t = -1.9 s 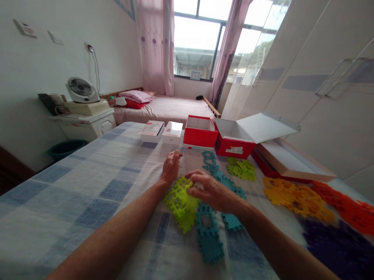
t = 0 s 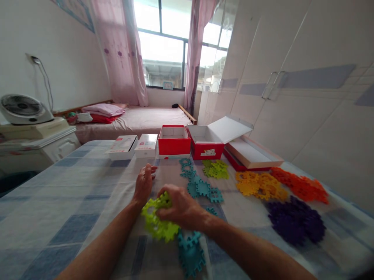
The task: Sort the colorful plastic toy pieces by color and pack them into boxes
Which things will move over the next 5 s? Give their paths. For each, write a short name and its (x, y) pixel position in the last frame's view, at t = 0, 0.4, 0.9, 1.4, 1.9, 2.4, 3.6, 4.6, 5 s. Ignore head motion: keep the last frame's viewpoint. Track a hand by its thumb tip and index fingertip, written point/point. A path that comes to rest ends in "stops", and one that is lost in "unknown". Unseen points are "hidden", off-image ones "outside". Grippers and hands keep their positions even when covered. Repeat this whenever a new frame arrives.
bunch of lime green toy pieces: (160, 217) (223, 165) (224, 170) stops
lime green square toy piece: hidden (173, 204) (173, 204) (173, 202) (169, 204) (216, 166) hidden hidden hidden
teal square frame toy piece: (189, 239) (189, 239) (189, 239) (189, 239) (189, 239) (190, 229) hidden hidden hidden
teal square toy piece: (192, 259) (192, 259) (192, 259) (192, 259) (192, 259) (195, 252) hidden hidden hidden
teal square toy piece: (210, 220) (210, 220) (210, 220) (210, 220) (210, 220) (210, 220) (192, 193) (196, 199) (196, 199)
left hand: (149, 164)/(157, 168) (150, 164)/(158, 168) (150, 164)/(158, 168) (153, 165)/(160, 168) (163, 160)/(168, 164) (196, 256)/(206, 228) (203, 191)/(200, 191) (188, 198)/(187, 175) (208, 197)/(210, 180)
right hand: (161, 212)/(159, 200) (219, 163)/(221, 159) (175, 210)/(172, 201) (169, 213)/(170, 202) (166, 212)/(169, 210) (217, 169)/(215, 167) (223, 168)/(219, 166) (221, 169)/(217, 166) (217, 168)/(213, 164)

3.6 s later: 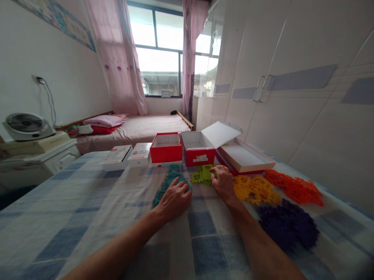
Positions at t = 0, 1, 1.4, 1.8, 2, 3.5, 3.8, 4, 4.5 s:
bunch of yellow toy pieces: (257, 186) (257, 186) (257, 186) (257, 186) (257, 186) (246, 183) (244, 182) stops
left hand: (192, 198)/(190, 199) (177, 207)/(177, 183) (195, 205)/(197, 187) (225, 213)/(229, 206) (219, 217)/(226, 212) stops
right hand: (213, 173)/(210, 172) (211, 175)/(208, 172) (206, 174)/(202, 171) (272, 181)/(264, 176) (310, 202)/(304, 198) (248, 190)/(249, 175) (244, 188)/(244, 175) (243, 187)/(244, 176) (242, 188)/(246, 173)

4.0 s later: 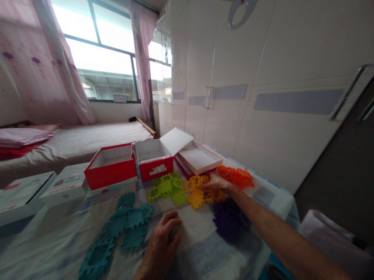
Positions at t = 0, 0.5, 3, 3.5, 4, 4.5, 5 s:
bunch of yellow toy pieces: (199, 184) (198, 183) (200, 182) (203, 168) (205, 155) (195, 160) (195, 160)
bunch of yellow toy pieces: (216, 197) (216, 197) (216, 197) (216, 197) (216, 197) (209, 199) (210, 196)

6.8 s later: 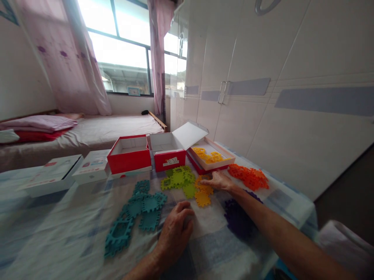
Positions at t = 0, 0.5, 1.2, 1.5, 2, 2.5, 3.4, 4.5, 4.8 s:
bunch of yellow toy pieces: (203, 189) (205, 187) (205, 193) (205, 191) (205, 199) (204, 201) (209, 196) (211, 155) (211, 155)
right hand: (201, 184)/(206, 178) (207, 179)/(207, 172) (202, 194)/(206, 185) (202, 192)/(207, 183) (204, 205)/(205, 196) (205, 205)/(203, 195) (208, 197)/(210, 189) (239, 174)/(244, 168) (242, 173)/(246, 168)

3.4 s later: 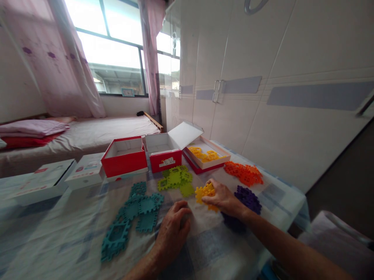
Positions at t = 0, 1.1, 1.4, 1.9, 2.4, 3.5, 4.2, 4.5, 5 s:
bunch of yellow toy pieces: (206, 194) (207, 154) stops
bunch of orange toy pieces: (244, 173) (239, 170) (239, 170) (239, 168) (250, 156) (160, 148) stops
bunch of orange toy pieces: hidden hidden hidden hidden (248, 177) (248, 177) (243, 174) (249, 173) (239, 166)
right hand: (205, 196)/(207, 188) (235, 172)/(240, 165) (238, 171)/(241, 166) (240, 169)/(239, 166) (249, 155)/(252, 154) (173, 138)/(172, 134) (240, 177)/(245, 170) (250, 171)/(252, 170) (235, 168)/(244, 166)

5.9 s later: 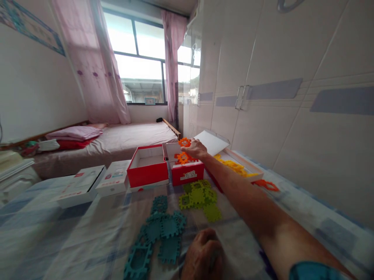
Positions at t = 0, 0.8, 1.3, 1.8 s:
bunch of orange toy pieces: (185, 152) (186, 159) stops

